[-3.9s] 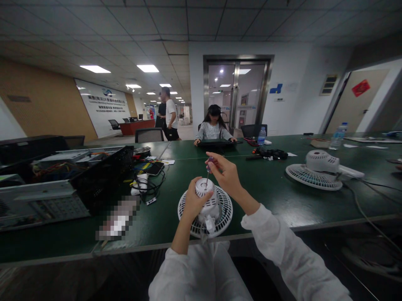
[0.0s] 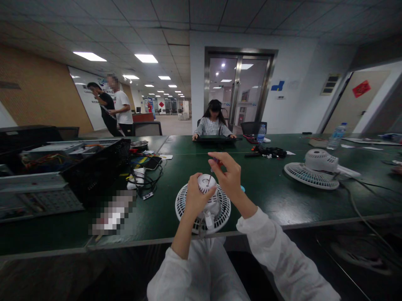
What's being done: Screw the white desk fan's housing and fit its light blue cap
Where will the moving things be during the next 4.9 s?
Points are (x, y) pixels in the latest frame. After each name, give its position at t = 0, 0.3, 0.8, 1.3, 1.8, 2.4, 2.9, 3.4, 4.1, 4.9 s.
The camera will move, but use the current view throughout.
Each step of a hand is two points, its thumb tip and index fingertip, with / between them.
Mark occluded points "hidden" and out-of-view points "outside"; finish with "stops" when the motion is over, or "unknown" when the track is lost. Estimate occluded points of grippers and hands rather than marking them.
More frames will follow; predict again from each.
right hand: (211, 160)/(206, 154) (210, 160)/(205, 154) (208, 160)/(203, 153) (208, 160)/(201, 152) (208, 161)/(203, 150) (207, 162)/(200, 153) (206, 163)/(199, 154) (205, 163)/(197, 155) (207, 162)/(202, 155) (210, 162)/(202, 155)

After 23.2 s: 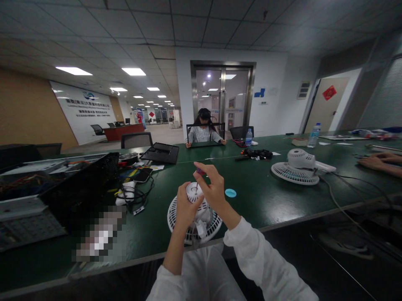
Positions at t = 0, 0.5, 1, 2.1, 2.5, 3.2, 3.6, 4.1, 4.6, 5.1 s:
right hand: (197, 174)/(192, 165) (198, 173)/(192, 161) (198, 172)/(190, 163) (196, 174)/(188, 164) (197, 175)/(190, 163) (197, 175)/(191, 163) (197, 174)/(191, 164) (198, 172)/(193, 162) (200, 172)/(193, 158) (202, 171)/(196, 155)

